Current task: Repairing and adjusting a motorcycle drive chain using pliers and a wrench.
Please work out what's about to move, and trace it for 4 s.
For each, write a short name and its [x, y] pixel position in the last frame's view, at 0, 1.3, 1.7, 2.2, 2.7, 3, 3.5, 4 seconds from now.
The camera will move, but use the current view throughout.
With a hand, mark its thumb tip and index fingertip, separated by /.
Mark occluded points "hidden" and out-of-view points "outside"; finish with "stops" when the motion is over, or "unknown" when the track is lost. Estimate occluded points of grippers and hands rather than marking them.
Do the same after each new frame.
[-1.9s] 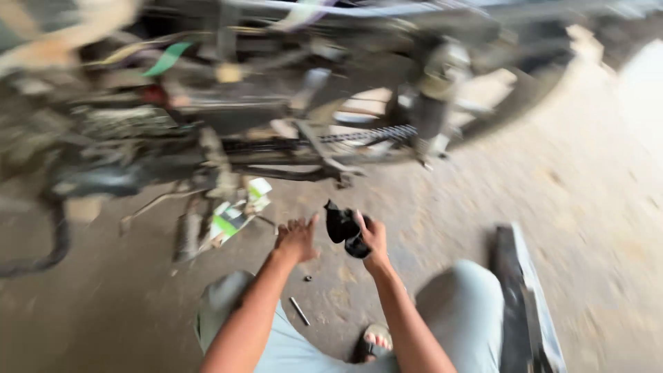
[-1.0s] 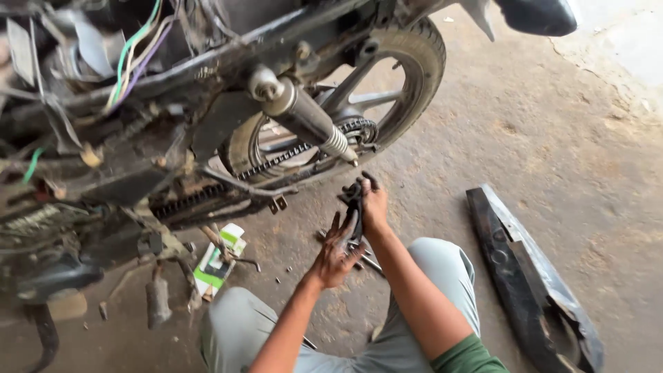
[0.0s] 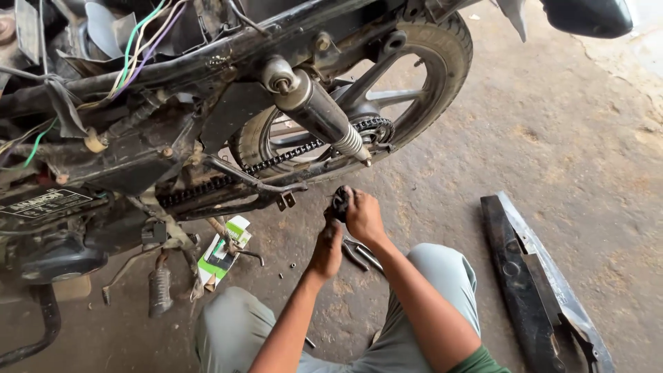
black rag: [341, 203] [329, 239] [342, 262] [334, 257] [326, 261] [326, 257] [317, 263] [300, 267]
motorcycle rear wheel: [350, 109] [350, 109] [397, 101] [385, 102] [397, 110] [395, 107] [400, 104] [387, 116]
left hand: [331, 221]/[340, 197] [318, 250]/[315, 228] [333, 274]/[331, 254] [328, 269]/[327, 252] [335, 255]/[314, 266] [334, 257]/[313, 271] [322, 258]/[307, 259] [307, 248]/[296, 245]
right hand: [346, 189]/[347, 204] [327, 195]/[332, 188] [324, 168]/[329, 164] [384, 162]/[385, 145] [343, 180]/[337, 180] [354, 169]/[347, 168] [376, 170]/[373, 168] [329, 198]/[322, 196]

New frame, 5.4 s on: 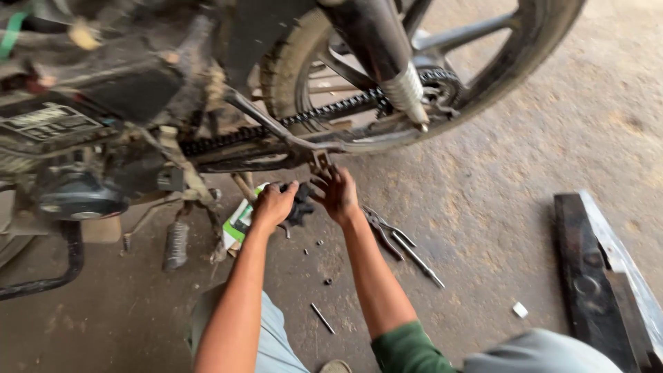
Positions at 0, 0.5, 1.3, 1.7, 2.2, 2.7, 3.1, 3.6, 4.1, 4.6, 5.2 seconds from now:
black rag: [297, 204] [312, 201] [369, 195] [334, 211] [347, 233] [339, 204] [340, 208] [335, 196] [403, 196] [480, 265] [483, 260]
left hand: [298, 187]/[281, 192] [292, 170]/[295, 186] [305, 162]/[327, 161] [301, 167]/[313, 165] [347, 191]/[343, 162] [314, 169]/[343, 179] [362, 213]/[348, 181] [352, 202]/[356, 210] [404, 230]/[405, 201] [493, 242]/[488, 244] [468, 231]/[482, 257]
right hand: [336, 165]/[320, 160] [308, 205]/[301, 205] [378, 181]/[364, 192] [326, 222]/[330, 203] [328, 228]/[325, 216] [344, 227]/[340, 185] [342, 225]/[346, 214] [339, 222]/[337, 198] [392, 198]/[396, 190] [495, 251]/[465, 256] [487, 270]/[490, 253]

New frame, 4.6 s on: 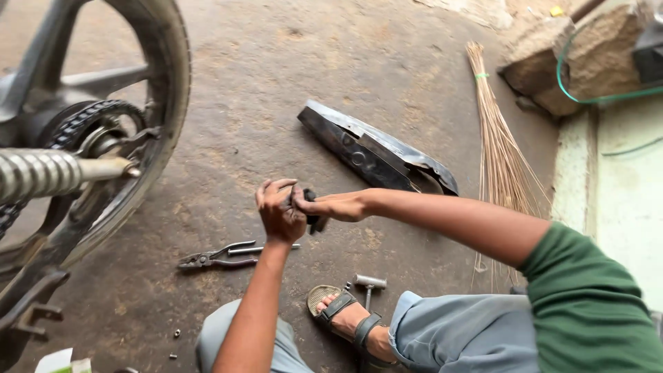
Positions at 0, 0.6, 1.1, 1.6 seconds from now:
black rag: [312, 210] [313, 203] [352, 165] [322, 221]
black chain guard: [379, 155] [379, 155] [379, 155] [390, 179]
left hand: [297, 191]/[300, 192] [287, 192]/[315, 197] [281, 183]/[314, 175] [306, 202]/[304, 195]
right hand: [299, 199]/[298, 215] [318, 209]/[309, 196] [344, 170]/[355, 171] [350, 172]/[354, 142]

